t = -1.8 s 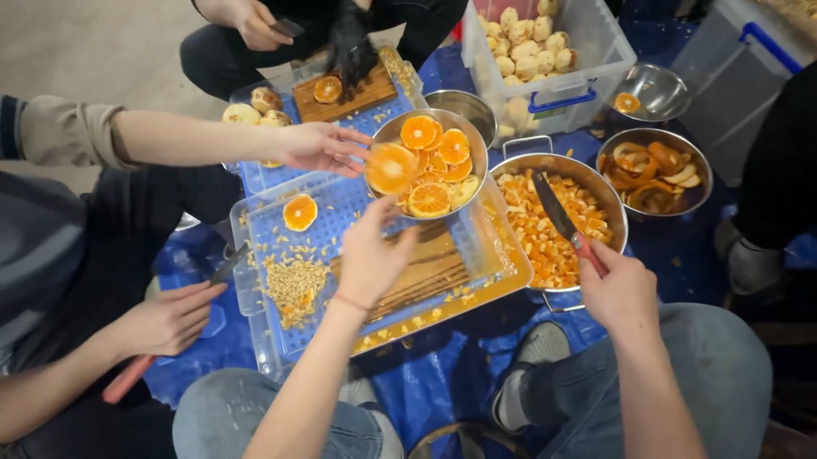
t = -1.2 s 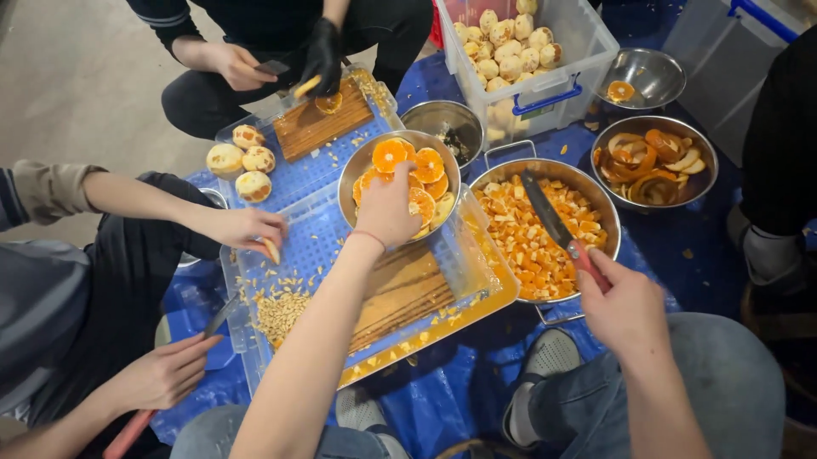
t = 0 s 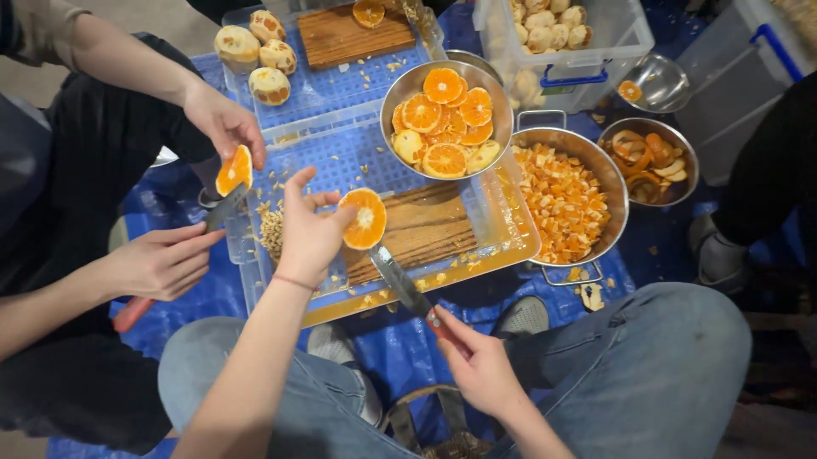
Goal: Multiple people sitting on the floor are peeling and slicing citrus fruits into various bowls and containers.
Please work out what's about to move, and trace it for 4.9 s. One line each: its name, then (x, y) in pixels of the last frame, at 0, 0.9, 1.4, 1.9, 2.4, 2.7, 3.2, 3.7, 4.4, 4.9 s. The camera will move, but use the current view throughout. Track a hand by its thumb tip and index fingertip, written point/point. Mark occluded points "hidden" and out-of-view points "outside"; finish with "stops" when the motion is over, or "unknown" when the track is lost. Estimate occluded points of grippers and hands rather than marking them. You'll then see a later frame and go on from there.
red-handled knife: (416, 301) (417, 277) (405, 264) (392, 257) (403, 282) (392, 275) (397, 283) (452, 270) (448, 263) (435, 268)
round orange slice: (361, 218) (374, 226) (372, 225) (374, 225) (372, 225) (372, 226) (369, 224) (395, 218) (382, 221) (376, 226)
left hand: (350, 213)/(313, 172) (380, 251)/(358, 185) (380, 252)/(352, 186) (380, 251)/(345, 185) (371, 252)/(340, 187) (366, 254)/(337, 192) (365, 247)/(340, 195) (395, 237)/(391, 181) (380, 254)/(359, 193) (389, 252)/(360, 187)
right hand: (445, 348)/(437, 312) (441, 349)/(436, 303) (429, 333)/(424, 289) (413, 317)/(409, 273) (426, 358)/(423, 312) (417, 346)/(410, 298) (423, 354)/(417, 309) (479, 327)/(480, 291) (480, 318)/(476, 281) (467, 324)/(464, 286)

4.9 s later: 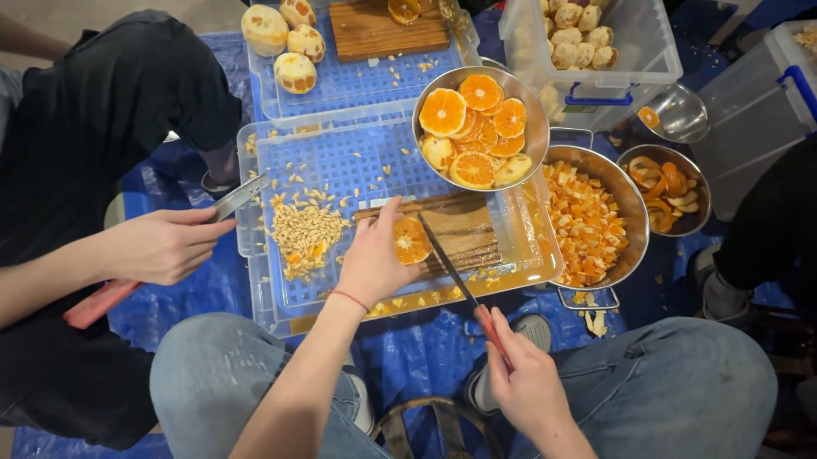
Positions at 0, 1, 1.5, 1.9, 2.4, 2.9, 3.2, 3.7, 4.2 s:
red-handled knife: (465, 291) (442, 295) (437, 297) (434, 297) (429, 289) (426, 302) (416, 284) (415, 284) (417, 306)
left hand: (418, 269)/(397, 198) (409, 267)/(390, 197) (407, 267)/(388, 202) (404, 268)/(383, 198) (399, 264)/(378, 197) (400, 270)/(375, 203) (394, 266)/(372, 207) (393, 264)/(372, 208) (395, 271)/(373, 216)
right hand: (494, 354)/(494, 314) (465, 369)/(463, 326) (461, 368)/(456, 325) (456, 367)/(452, 324) (448, 355)/(444, 309) (447, 370)/(443, 325) (435, 349)/(434, 305) (436, 349)/(433, 300) (436, 372)/(433, 328)

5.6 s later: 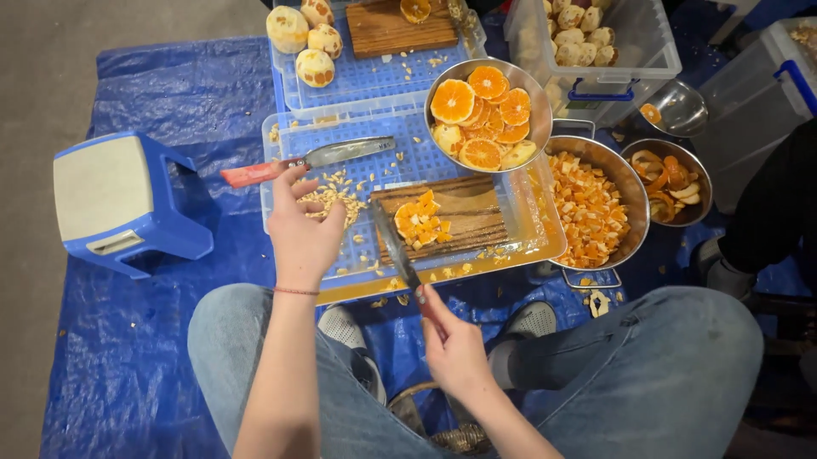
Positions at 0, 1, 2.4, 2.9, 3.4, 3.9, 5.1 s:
red-handled knife: (408, 273) (506, 262) (540, 244) (527, 247) (490, 264) (439, 271) (414, 251)
round orange slice: (420, 221) (457, 209) stops
pale pith-covered orange end slice: hidden hidden hidden (447, 135) (404, 213) (398, 220) (402, 226)
left hand: (336, 207)/(304, 168) (434, 208)/(439, 190) (435, 143)/(444, 98) (442, 148)/(456, 106) (407, 235)/(399, 189) (402, 233)/(382, 191) (389, 235)/(370, 200)
right hand: (429, 327)/(425, 290) (547, 281)/(535, 259) (560, 271)/(561, 250) (549, 276)/(552, 253) (510, 327)/(514, 281) (462, 347)/(456, 304) (436, 315)/(430, 274)

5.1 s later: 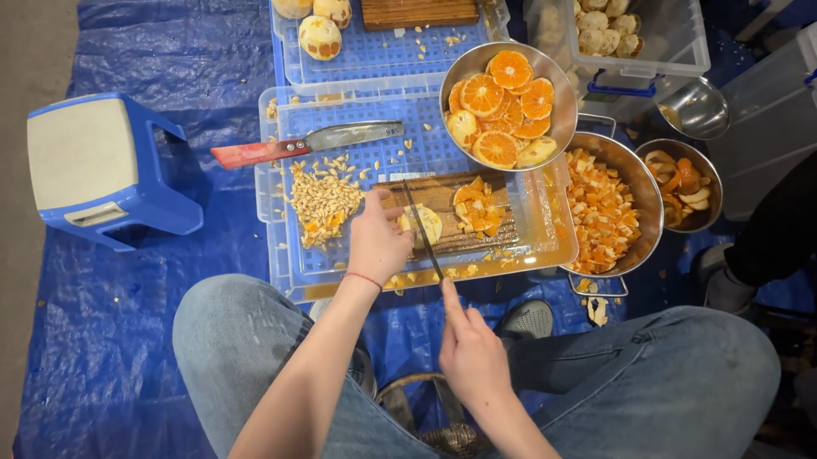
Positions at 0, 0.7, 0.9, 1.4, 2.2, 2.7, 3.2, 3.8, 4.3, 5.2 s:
red-handled knife: (431, 255) (424, 254) (457, 267) (472, 285) (445, 263) (446, 281) (443, 277) (433, 267) (437, 259) (462, 288)
left hand: (405, 234)/(387, 194) (399, 231)/(389, 196) (423, 231)/(404, 192) (435, 244)/(427, 186) (417, 249)/(409, 194) (411, 247)/(402, 191) (408, 246)/(401, 197) (405, 244)/(397, 194) (409, 245)/(402, 197) (432, 251)/(411, 193)
right hand: (450, 326)/(447, 281) (440, 325)/(437, 278) (468, 344)/(472, 299) (490, 361)/(488, 318) (462, 336)/(460, 292) (469, 362)/(463, 316) (463, 351)/(459, 308) (456, 343)/(449, 296) (455, 322)/(454, 280) (476, 332)/(478, 293)

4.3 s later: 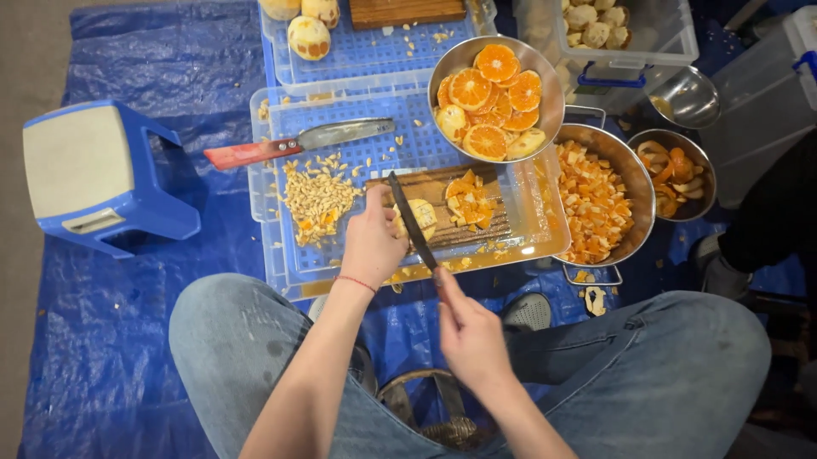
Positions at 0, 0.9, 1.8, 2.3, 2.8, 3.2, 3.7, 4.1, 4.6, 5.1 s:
red-handled knife: (424, 250) (451, 279) (540, 283) (571, 266) (446, 283) (472, 261) (481, 267) (477, 267) (479, 266) (472, 269)
pale pith-covered orange end slice: (416, 221) (418, 218) (457, 200) (447, 193) stops
small orange end slice: hidden hidden hidden hidden hidden hidden hidden hidden (443, 163) (403, 214)
left hand: (397, 239)/(388, 192) (420, 243)/(396, 187) (462, 224)/(443, 180) (438, 238)/(424, 198) (419, 162)/(401, 138) (466, 137)/(468, 108) (475, 125)/(481, 79) (484, 106)/(489, 47) (457, 185)/(440, 131) (404, 234)/(392, 196)
right hand: (444, 311)/(441, 270) (466, 320)/(466, 283) (585, 334)/(568, 291) (605, 315)/(594, 276) (485, 341)/(472, 298) (502, 310)/(494, 280) (509, 319)/(505, 292) (504, 320)/(499, 291) (509, 323)/(507, 288) (493, 338)/(489, 288)

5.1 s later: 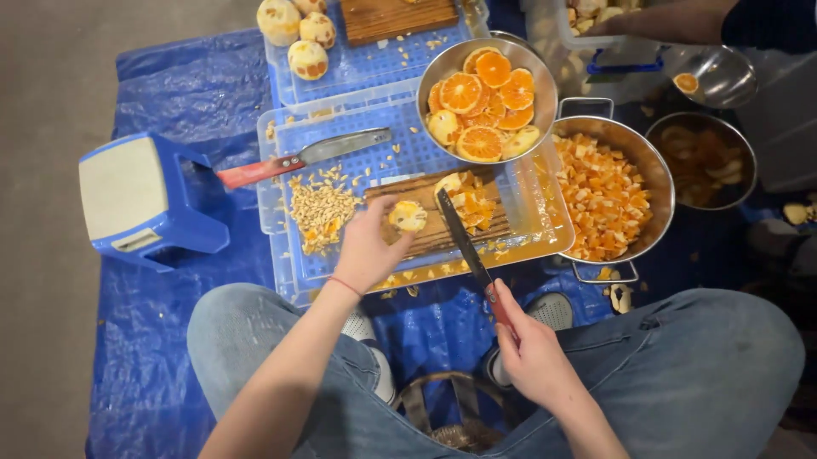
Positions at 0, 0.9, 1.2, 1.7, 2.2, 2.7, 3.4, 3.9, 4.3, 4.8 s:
red-handled knife: (477, 268) (436, 253) (429, 243) (430, 269) (417, 254) (490, 246) (475, 246) (436, 260) (427, 247) (426, 260)
left hand: (409, 237)/(395, 200) (402, 228)/(393, 191) (403, 228)/(393, 191) (396, 226)/(365, 171) (389, 229)/(372, 175) (419, 230)/(413, 167) (408, 231)/(391, 183) (405, 231)/(392, 193) (402, 231)/(388, 195) (397, 233)/(388, 193)
right hand: (501, 336)/(496, 285) (464, 326)/(454, 281) (448, 305)/(445, 261) (459, 344)/(452, 299) (441, 323)/(434, 278) (515, 333)/(523, 279) (496, 322)/(500, 273) (465, 342)/(459, 296) (450, 314)/(445, 268) (457, 342)/(452, 299)

